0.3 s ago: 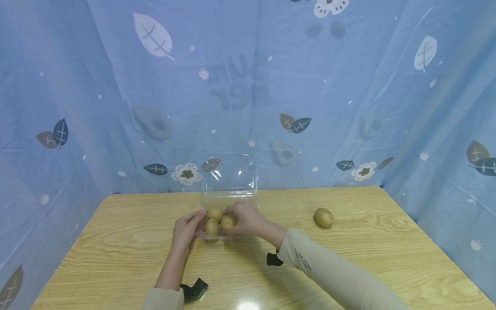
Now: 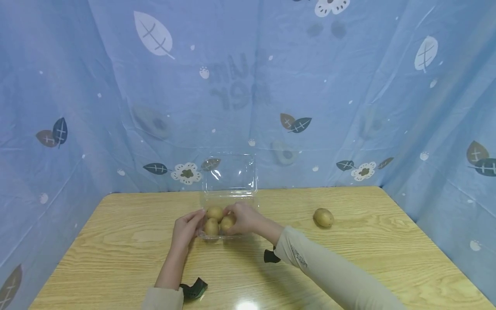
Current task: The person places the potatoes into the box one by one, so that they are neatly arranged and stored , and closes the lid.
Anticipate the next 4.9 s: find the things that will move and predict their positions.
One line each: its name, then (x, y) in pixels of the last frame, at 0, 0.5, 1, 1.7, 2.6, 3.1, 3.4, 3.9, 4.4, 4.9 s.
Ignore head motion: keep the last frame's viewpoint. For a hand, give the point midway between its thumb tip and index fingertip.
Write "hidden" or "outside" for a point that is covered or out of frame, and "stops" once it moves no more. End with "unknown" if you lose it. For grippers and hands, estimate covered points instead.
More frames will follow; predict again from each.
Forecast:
yellow-brown potato: (323, 218) (323, 218) (323, 218) (323, 218) (323, 218) (323, 218) (323, 217) (321, 217) (321, 216) (311, 214)
right hand: (225, 226) (224, 228) (224, 226) (239, 216) (294, 217) (319, 214) (321, 215) (322, 218) (320, 217) (310, 213)

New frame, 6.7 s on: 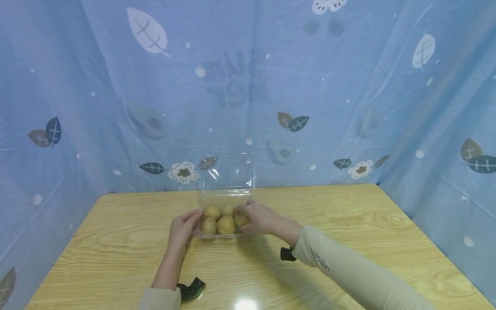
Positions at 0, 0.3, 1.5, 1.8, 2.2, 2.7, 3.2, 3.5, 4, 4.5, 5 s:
left hand: (201, 212) (202, 212) (201, 213) (201, 213) (201, 213) (195, 185) (199, 165) (195, 171) (198, 209) (198, 227) (200, 235)
right hand: (240, 222) (241, 222) (243, 223) (242, 223) (243, 218) (253, 182) (256, 172) (263, 174) (262, 214) (259, 231) (260, 233)

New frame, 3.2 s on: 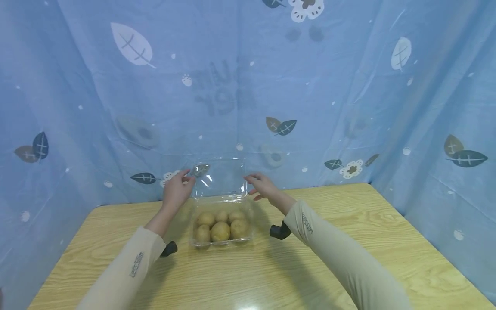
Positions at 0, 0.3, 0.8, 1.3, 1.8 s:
left hand: (190, 172) (186, 179) (191, 217) (191, 234) (193, 243)
right hand: (247, 176) (254, 178) (255, 218) (252, 235) (253, 237)

